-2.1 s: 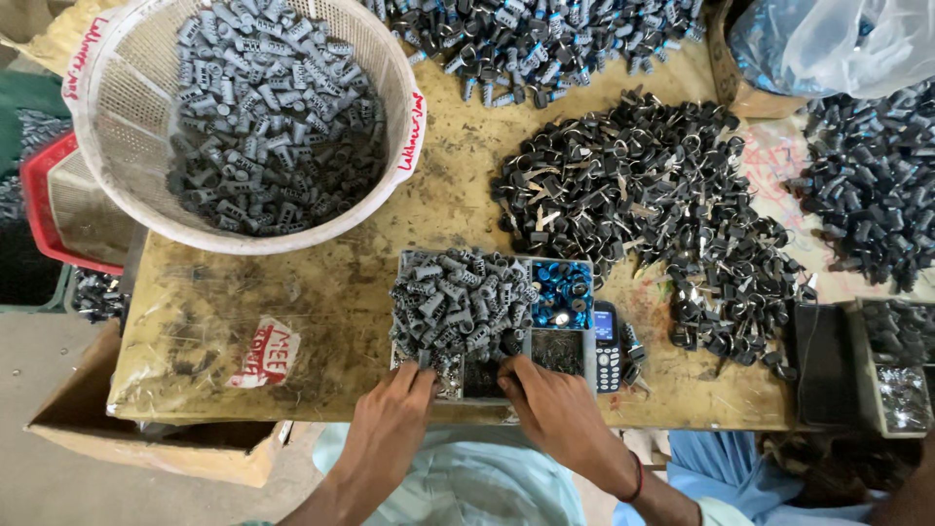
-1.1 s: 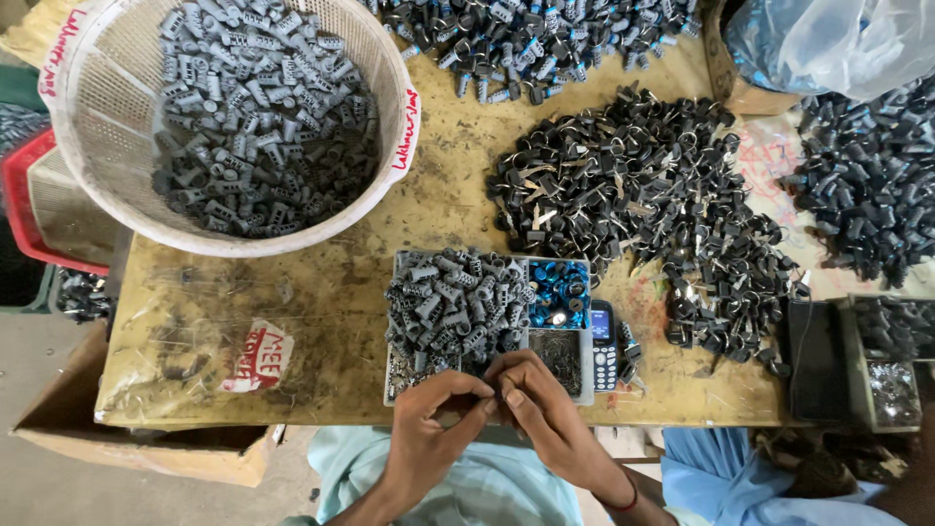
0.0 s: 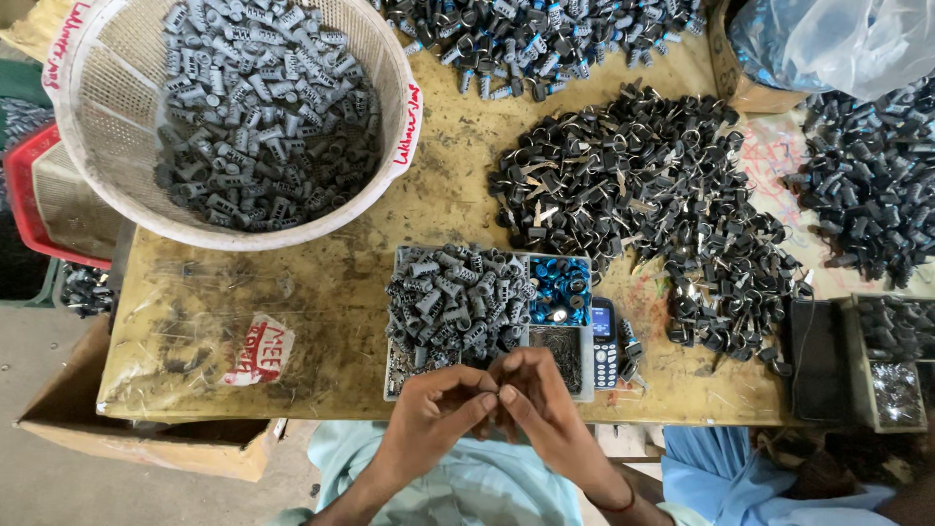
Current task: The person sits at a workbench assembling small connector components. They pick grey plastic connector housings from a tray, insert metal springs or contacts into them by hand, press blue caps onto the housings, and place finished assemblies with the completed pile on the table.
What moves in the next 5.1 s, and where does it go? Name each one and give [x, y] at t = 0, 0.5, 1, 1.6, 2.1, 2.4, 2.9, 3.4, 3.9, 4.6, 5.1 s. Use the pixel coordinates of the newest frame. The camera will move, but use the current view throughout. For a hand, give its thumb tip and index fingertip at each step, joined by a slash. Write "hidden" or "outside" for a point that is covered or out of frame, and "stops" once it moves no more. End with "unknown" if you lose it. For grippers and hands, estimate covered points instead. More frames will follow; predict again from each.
small silver metal insert: [495, 390] [511, 413] [504, 393] [501, 393] [501, 395] [491, 408] [505, 426] [514, 425] [506, 406] [506, 375] [520, 393]
left hand: [492, 402]/[494, 397] [503, 417]/[505, 408] [496, 394]/[502, 390] [490, 390]/[499, 390] [491, 400]/[493, 394] [489, 420]/[493, 420] [497, 434]/[498, 428] [503, 426]/[508, 420] [503, 411]/[501, 413] [506, 387]/[506, 369] [514, 403]/[516, 386]
right hand: [507, 389]/[507, 376] [562, 382]/[559, 359] [524, 394]/[532, 385] [508, 404]/[513, 396] [510, 406]/[514, 393] [508, 425]/[499, 408] [552, 315]/[554, 296] [551, 377]/[545, 353] [537, 404]/[520, 386] [541, 369]/[535, 346] [566, 302]/[570, 297]

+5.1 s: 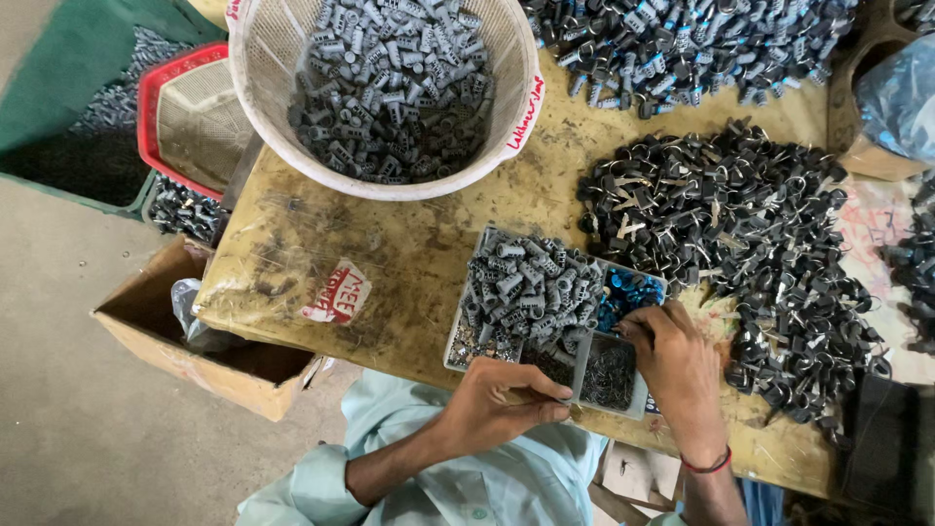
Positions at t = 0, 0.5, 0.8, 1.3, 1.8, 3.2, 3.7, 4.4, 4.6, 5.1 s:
grey lock cylinder with black key: [695, 384] [695, 384] [695, 384] [695, 384] [695, 384] [618, 415] [577, 404] [634, 475] [674, 352] hidden
blue metal cap: hidden [641, 351] [600, 381] [562, 414] [559, 435] [571, 423] [554, 434] hidden hidden hidden
left hand: [560, 410]/[565, 395] [554, 416]/[559, 409] [533, 415]/[544, 411] [528, 441]/[555, 421] [550, 444]/[561, 417] [563, 434]/[573, 409] [548, 447]/[553, 425] [545, 491]/[534, 480] [515, 440]/[509, 433] [459, 390]/[472, 377]
right hand: [626, 326]/[632, 322] [642, 352]/[636, 335] [599, 406]/[609, 375] [572, 423]/[559, 405] [584, 436]/[581, 410] [593, 431]/[637, 430] [543, 460]/[575, 418] [616, 508]/[615, 431] [628, 375]/[665, 336] [571, 407]/[553, 372]

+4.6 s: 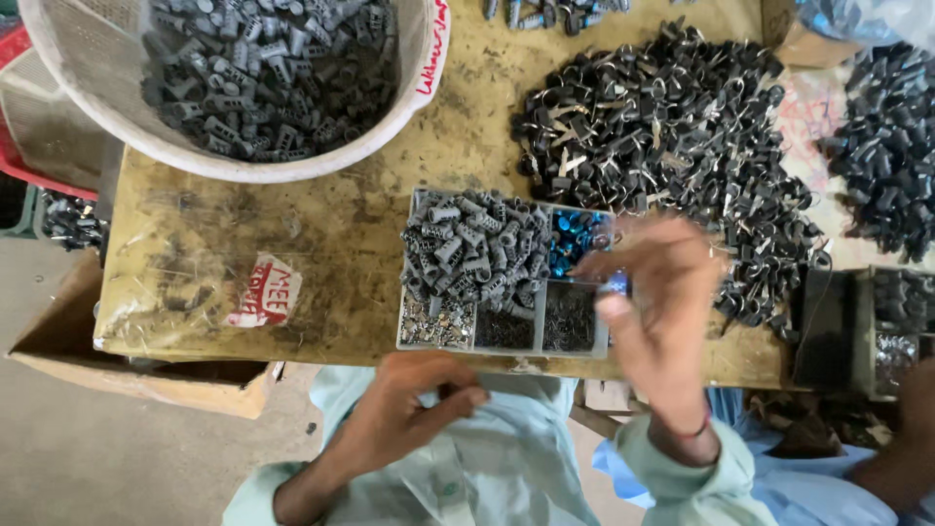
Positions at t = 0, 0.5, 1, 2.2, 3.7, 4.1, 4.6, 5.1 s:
small silver metal insert: hidden hidden [456, 339] [502, 350] [512, 354] [505, 369] [509, 365] [512, 364]
left hand: [478, 398]/[472, 391] [419, 355]/[428, 341] [459, 363]/[457, 340] [490, 357]/[500, 344] [499, 353]/[503, 329] [498, 372]/[500, 365] [503, 367]/[503, 355] [505, 367]/[504, 358]
right hand: [578, 313]/[610, 267] [533, 350]/[510, 318] [525, 342]/[515, 322] [520, 354]/[511, 332] [520, 353]/[532, 337] [536, 360]/[534, 344] [570, 341]/[575, 326] [577, 337]/[575, 320]

